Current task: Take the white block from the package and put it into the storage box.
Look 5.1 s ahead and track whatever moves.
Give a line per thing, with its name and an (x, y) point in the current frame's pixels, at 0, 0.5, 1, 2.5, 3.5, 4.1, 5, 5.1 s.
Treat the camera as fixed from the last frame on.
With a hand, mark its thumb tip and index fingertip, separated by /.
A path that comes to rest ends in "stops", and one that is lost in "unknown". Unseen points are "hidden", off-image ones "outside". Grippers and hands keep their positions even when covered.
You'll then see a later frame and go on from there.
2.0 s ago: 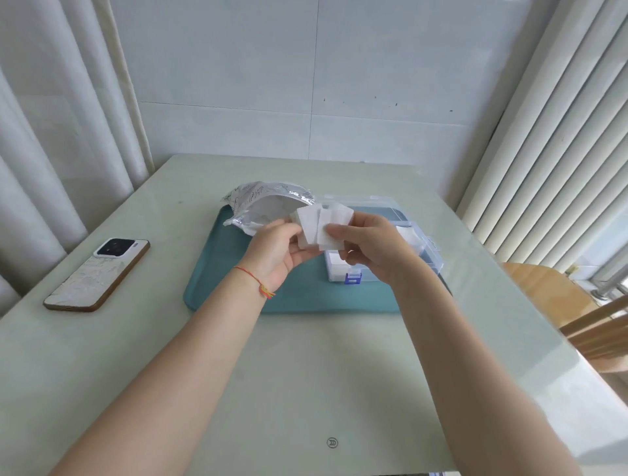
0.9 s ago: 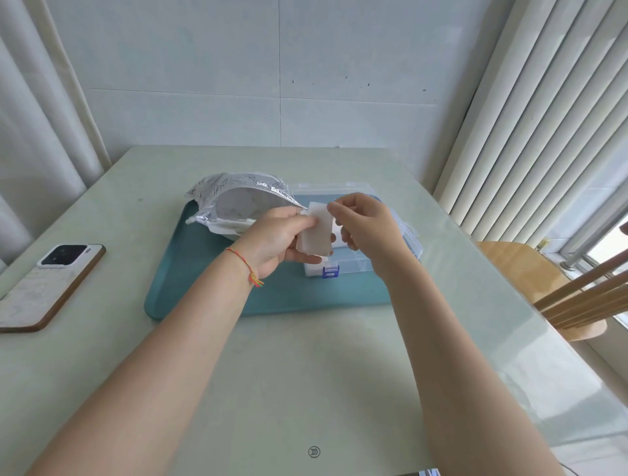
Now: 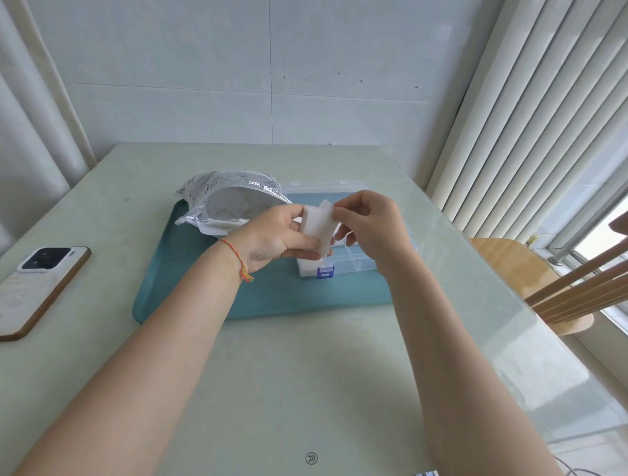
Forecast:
stack of white square pads: (319, 228) (317, 223) (313, 231) (315, 210) (316, 224) (313, 251) hidden hidden
left hand: (322, 246)/(329, 224) (311, 241)/(323, 227) (315, 230)/(329, 225) (308, 204)/(308, 206) (294, 219)/(299, 224) (297, 242)/(304, 251) (218, 242)/(209, 208) (227, 253)/(210, 210)
right hand: (338, 214)/(338, 214) (347, 197)/(345, 197) (317, 218)/(324, 202) (321, 214)/(320, 224) (324, 220)/(327, 218) (318, 253)/(321, 252) (248, 207)/(243, 213) (252, 202)/(250, 207)

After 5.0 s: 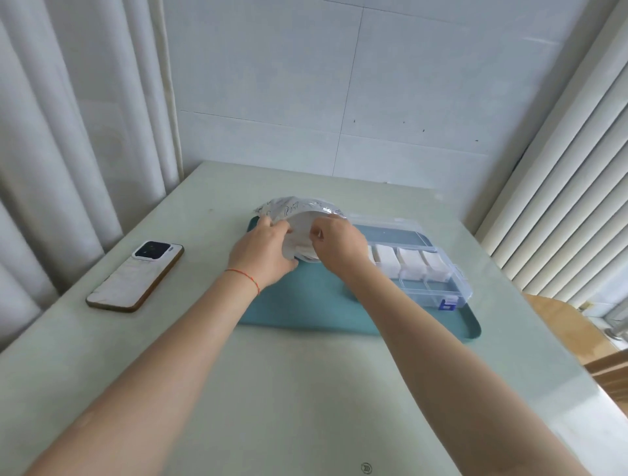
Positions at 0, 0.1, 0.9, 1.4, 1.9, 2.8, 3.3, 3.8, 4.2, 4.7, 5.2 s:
stack of white square pads: hidden hidden (327, 227) (331, 236) (330, 249) (323, 242) (285, 243) (292, 242) (294, 241) (295, 239) (337, 237)
left hand: (291, 259)/(287, 228) (297, 270)/(288, 230) (282, 247)/(287, 236) (317, 236)/(315, 231) (320, 239)/(323, 236) (317, 235)/(313, 229) (280, 247)/(279, 250) (284, 248)/(290, 245) (286, 247)/(294, 241) (284, 242)/(298, 234) (323, 242)/(339, 236)
right hand: (320, 232)/(314, 236) (324, 228)/(320, 232) (342, 237)/(341, 237) (350, 244)/(342, 239) (343, 249)/(335, 246) (333, 246)/(333, 248) (310, 253)/(312, 239) (320, 249)/(327, 248) (339, 234)/(342, 234) (366, 225)/(364, 217) (369, 236)/(368, 225)

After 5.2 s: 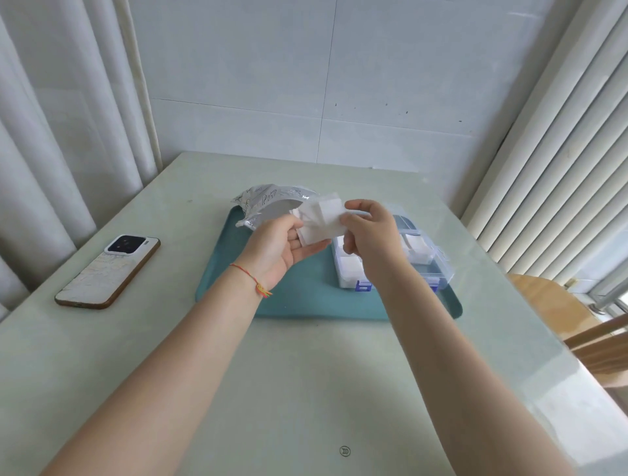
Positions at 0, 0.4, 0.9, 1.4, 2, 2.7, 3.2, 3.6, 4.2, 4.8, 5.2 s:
stack of white square pads: (316, 223) (314, 226) (322, 231) (323, 232) (321, 237) (322, 232) (325, 236) (327, 242) (323, 234) (325, 236) (326, 241)
left hand: (301, 228)/(318, 221) (304, 223)/(314, 218) (314, 230)/(325, 226) (319, 235)/(330, 234) (315, 238)/(329, 235) (303, 234)/(317, 228) (312, 234)/(323, 235) (317, 235)/(328, 237) (311, 242)/(318, 235) (308, 230)/(322, 229) (332, 239)/(338, 234)
right hand: (348, 220)/(347, 209) (325, 239)/(337, 228) (338, 226)/(342, 234) (326, 227)/(335, 220) (329, 227)/(334, 227) (340, 224)/(337, 229) (332, 228)/(341, 232) (329, 240)/(338, 227) (342, 229)/(342, 235) (341, 225)/(345, 226) (328, 238)/(344, 213)

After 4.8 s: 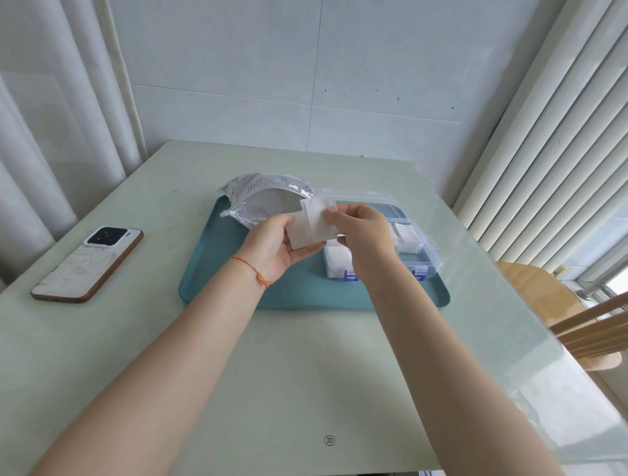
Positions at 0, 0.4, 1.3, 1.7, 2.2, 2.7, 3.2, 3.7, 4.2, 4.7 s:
stack of white square pads: (311, 225) (311, 231) (356, 240) (348, 230) (362, 236) (340, 255) stops
left hand: (294, 220)/(308, 218) (318, 228)/(325, 223) (385, 225)/(388, 224) (378, 185)/(389, 214) (333, 225)/(335, 233) (328, 239)/(334, 239) (338, 250)/(337, 247) (302, 217)/(297, 229) (241, 232)/(253, 218) (248, 234)/(264, 227)
right hand: (327, 214)/(331, 215) (314, 227)/(330, 201) (346, 254)/(352, 195) (360, 221)/(351, 215) (374, 227)/(371, 221) (344, 247)/(351, 245) (353, 252)/(346, 254) (330, 217)/(322, 220) (275, 218)/(272, 208) (258, 231)/(274, 228)

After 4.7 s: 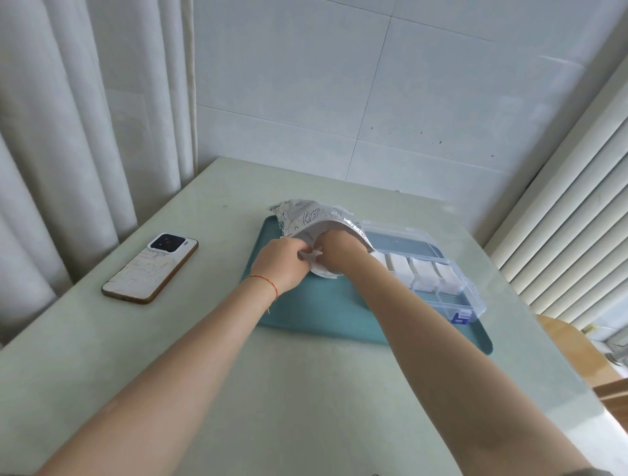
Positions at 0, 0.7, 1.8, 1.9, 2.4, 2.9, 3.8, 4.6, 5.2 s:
stack of white square pads: hidden (331, 237) (316, 249) (317, 249) (379, 261) (391, 290) hidden hidden (390, 293)
stack of white square pads: hidden hidden hidden hidden hidden hidden hidden (324, 248) (358, 240)
left hand: (299, 258)/(313, 252) (311, 244)/(320, 250) (304, 244)/(320, 241) (305, 239)/(319, 241) (363, 261)/(364, 252) (379, 283)/(383, 283) (306, 256)/(303, 269) (308, 258)/(315, 273) (343, 234)/(345, 237)
right hand: (305, 255)/(318, 253) (351, 240)/(349, 244) (332, 251)/(335, 257) (331, 251)/(334, 256) (379, 255)/(386, 254) (390, 282)/(390, 281) (314, 256)/(313, 240) (328, 238)/(318, 235) (366, 233)/(380, 241)

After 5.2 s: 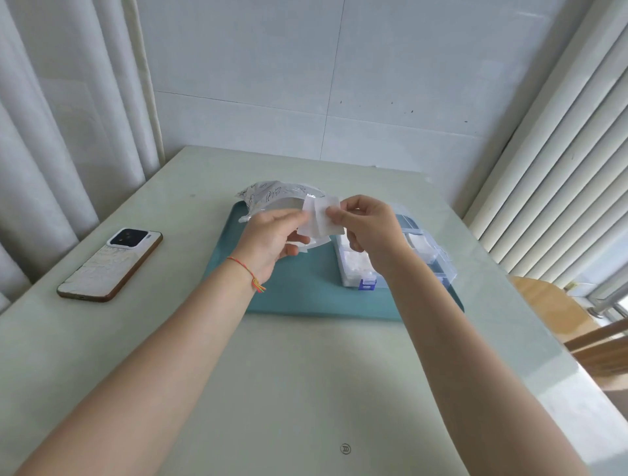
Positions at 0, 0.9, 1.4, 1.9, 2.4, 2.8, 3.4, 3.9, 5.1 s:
stack of white square pads: (321, 216) (348, 230) (357, 260) (353, 267) stops
stack of white square pads: hidden hidden hidden hidden hidden hidden (306, 220) (327, 229) (376, 234)
left hand: (305, 211)/(307, 215) (340, 220)/(350, 226) (342, 247)/(343, 245) (346, 259)/(350, 262) (320, 228)/(318, 242) (269, 242)/(273, 255) (281, 203)/(292, 218) (315, 211)/(322, 214) (357, 258)/(361, 248)
right hand: (328, 208)/(342, 215) (346, 222)/(360, 232) (361, 253)/(369, 249) (357, 263)/(358, 262) (353, 228)/(343, 230) (288, 252)/(291, 230) (312, 206)/(316, 221) (341, 237)/(346, 239) (394, 220)/(394, 220)

